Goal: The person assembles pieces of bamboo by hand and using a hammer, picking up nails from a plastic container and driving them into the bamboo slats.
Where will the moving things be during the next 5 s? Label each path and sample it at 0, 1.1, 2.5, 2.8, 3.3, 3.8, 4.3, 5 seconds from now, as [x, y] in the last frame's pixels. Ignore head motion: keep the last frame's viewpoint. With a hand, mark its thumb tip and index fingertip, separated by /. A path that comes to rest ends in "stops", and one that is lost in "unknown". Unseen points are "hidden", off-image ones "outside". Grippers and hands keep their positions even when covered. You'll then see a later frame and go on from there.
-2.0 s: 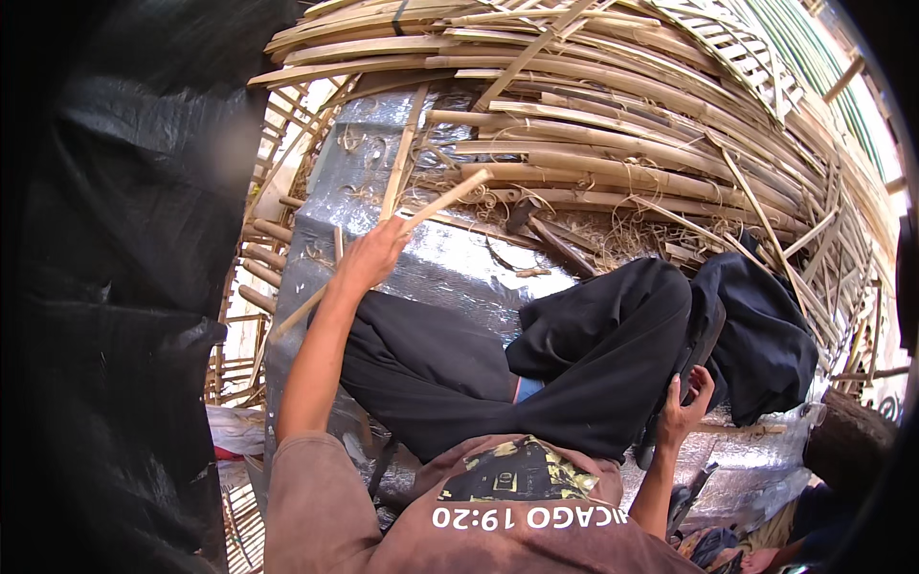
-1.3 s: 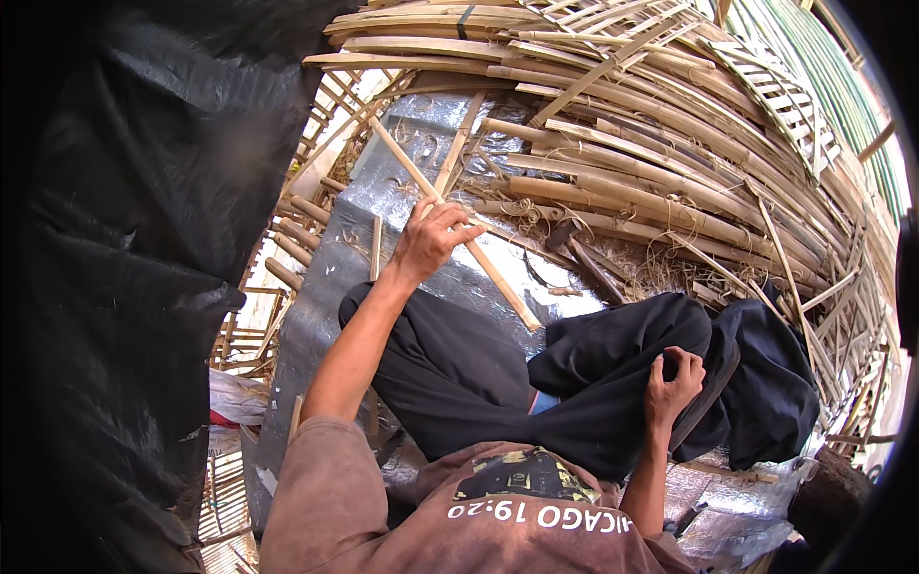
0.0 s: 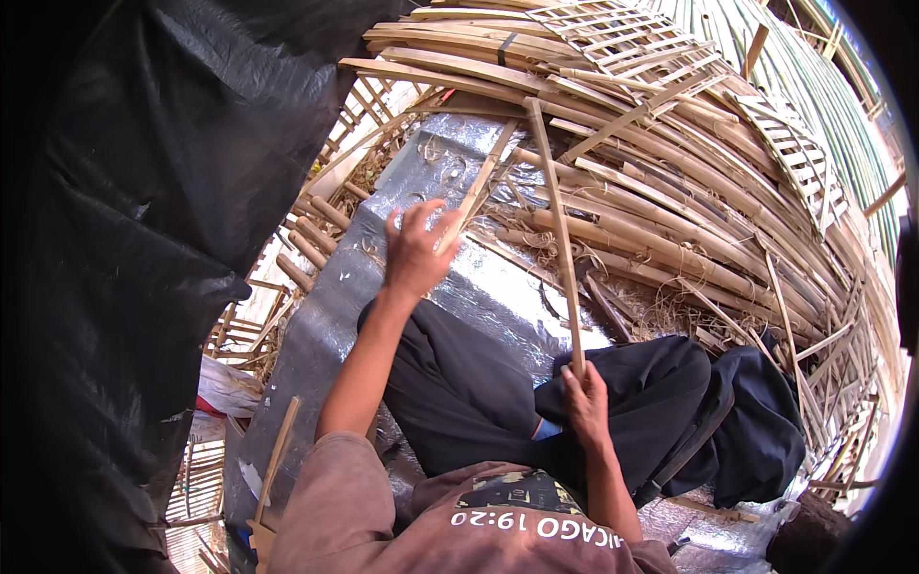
light bamboo slat: [560, 237] [574, 212] [575, 138] [556, 170] [546, 187] [541, 199] [512, 186] [512, 215]
darker bamboo slat: hidden [393, 194] [514, 145] [550, 187] [540, 190] [533, 200] [503, 189] [505, 217]
left hand: [454, 239]/[460, 212] [342, 234]/[339, 239] [505, 154]/[504, 149] [541, 190]/[540, 183] [543, 196]/[540, 190] [540, 198]/[536, 193] [508, 177]/[499, 175] [508, 210]/[502, 209]
right hand: [565, 369]/[567, 376] [601, 361]/[589, 360] [546, 284]/[539, 292] [539, 317]/[538, 306] [533, 333]/[531, 323] [535, 334]/[528, 328] [537, 352]/[523, 362] [568, 334]/[566, 323]

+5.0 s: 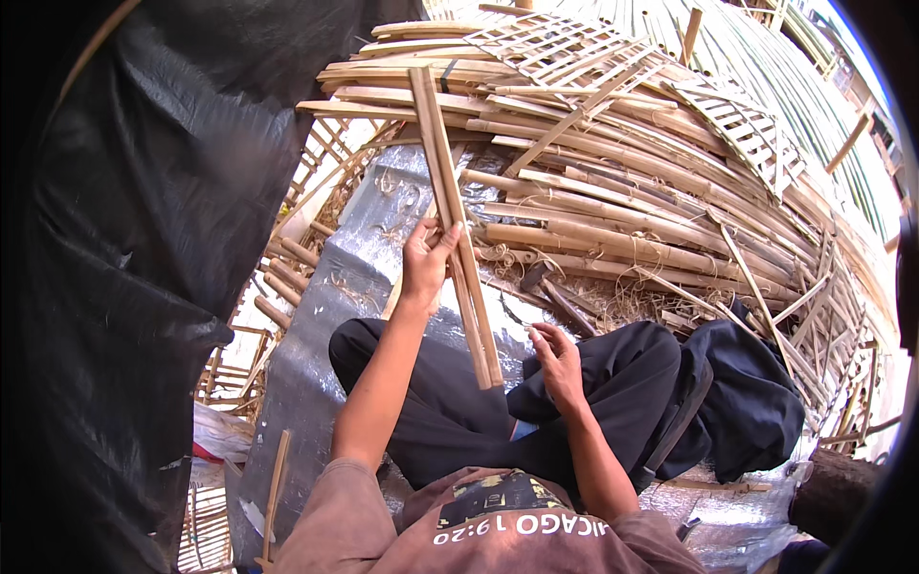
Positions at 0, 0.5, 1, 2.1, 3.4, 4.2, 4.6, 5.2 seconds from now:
light bamboo slat: [461, 230] [574, 262] [608, 166] [535, 191] [525, 199] [525, 192] [535, 157] [628, 266]
darker bamboo slat: [447, 230] [500, 258] [425, 209] [359, 226] [382, 228] [360, 232] [352, 157] [495, 160]
left hand: [456, 226]/[452, 226] [489, 301]/[487, 287] [369, 278]/[374, 271] [312, 306]/[318, 297] [321, 321]/[323, 306] [301, 324]/[305, 304] [261, 216]/[257, 196] [479, 254]/[496, 236]
right hand: [533, 335]/[531, 326] [596, 238]/[586, 228] [605, 183]/[598, 160] [540, 206]/[537, 186] [475, 168]/[469, 117] [462, 126]/[449, 96] [492, 135]/[510, 61] [508, 279]/[490, 250]

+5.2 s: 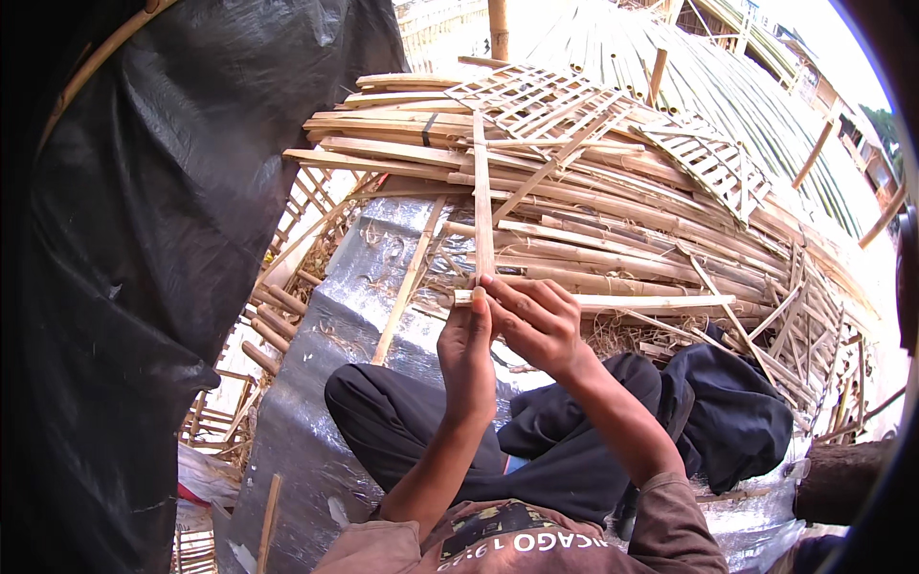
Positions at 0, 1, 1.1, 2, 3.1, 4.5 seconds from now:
light bamboo slat: [603, 303] [556, 350] [551, 351] [507, 323] [390, 258] [474, 325]
darker bamboo slat: [482, 215] [468, 265] [464, 267] [475, 186] [546, 222] [602, 289]
left hand: [470, 301]/[484, 284] [429, 332]/[452, 327] [424, 337]/[447, 332] [426, 268]/[433, 262] [428, 166]/[425, 160] [513, 267]/[501, 258]
right hand: [497, 321]/[481, 296] [449, 355]/[453, 324] [444, 352]/[456, 306] [416, 290]/[444, 233] [570, 302]/[592, 283] [626, 295]/[621, 303]

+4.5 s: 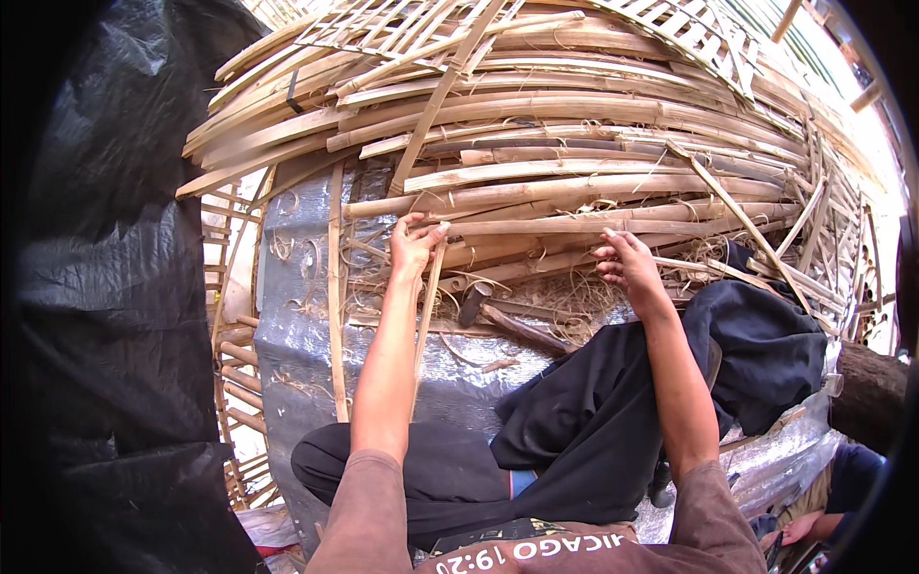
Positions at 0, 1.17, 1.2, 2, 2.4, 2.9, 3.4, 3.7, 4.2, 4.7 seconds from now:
light bamboo slat: [427, 316] [442, 319] [431, 315] [190, 323] [304, 452] [365, 502] [364, 514] [323, 501] [340, 533] [339, 523]
darker bamboo slat: [574, 225] [597, 219] [584, 215] [326, 150] [397, 328] [449, 356] [445, 358] [441, 365] [447, 359] [446, 360]
left hand: [448, 226]/[430, 217] [454, 210]/[448, 208] [441, 200]/[435, 197] [180, 201]/[184, 198] [289, 357]/[292, 352] [347, 361]/[339, 353] [357, 391]/[338, 375] [353, 398]/[342, 383] [358, 395]/[344, 381] [353, 391]/[343, 376]
right hand: [610, 230]/[606, 238] [572, 263]/[575, 256] [572, 268]/[575, 260] [567, 288]/[569, 270] [464, 331]/[452, 287] [452, 370]/[431, 358] [459, 367]/[438, 358] [454, 375]/[433, 365] [462, 365]/[435, 357] [447, 369]/[433, 360]

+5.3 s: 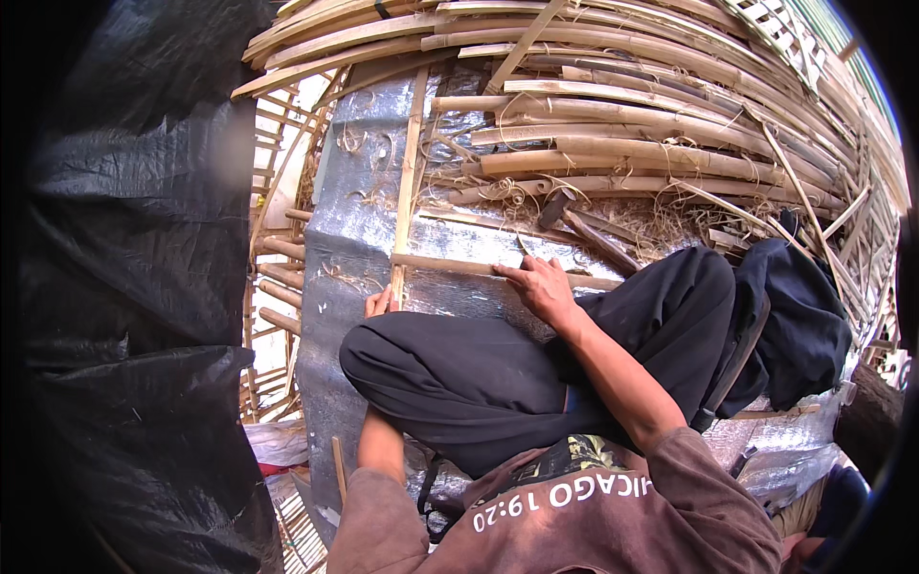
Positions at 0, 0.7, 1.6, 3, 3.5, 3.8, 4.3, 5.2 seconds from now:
left hand: [400, 304]/[394, 287] [399, 304]/[389, 288] [402, 303]/[388, 286] [315, 339]/[316, 327] [339, 368]/[327, 350] [414, 431]/[383, 416] [463, 442]/[426, 429] [418, 413]/[389, 400]
right hand: [511, 280]/[498, 269] [507, 280]/[496, 268] [509, 283]/[494, 267] [726, 483]/[737, 475] [730, 414]/[740, 405] [713, 325]/[726, 308] [724, 318]/[727, 293] [722, 340]/[733, 340]

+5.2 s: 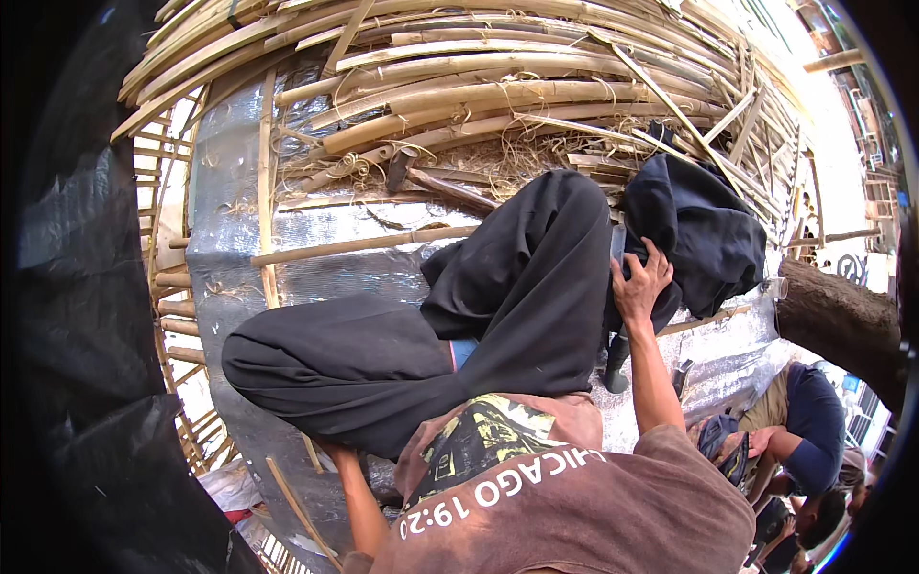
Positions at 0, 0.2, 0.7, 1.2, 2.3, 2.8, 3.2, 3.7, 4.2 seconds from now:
clear plastic container of nails: [619, 247] [621, 244] [554, 242] [421, 331] [420, 331] [409, 339] [291, 437] [363, 370] [383, 362]
left hand: [330, 411]/[300, 406] [295, 418]/[269, 416] [316, 386]/[296, 367] [394, 345]/[387, 312] [389, 343]/[384, 313] [376, 351]/[371, 322] [263, 463]/[259, 427] [325, 390]/[321, 352] [348, 378]/[346, 343]
right hand: [614, 263]/[626, 260] [617, 264]/[626, 265] [557, 292]/[559, 288] [454, 356]/[453, 336] [443, 324]/[443, 315] [451, 297]/[443, 294] [436, 307]/[431, 298] [385, 355]/[383, 340] [409, 359]/[397, 346]

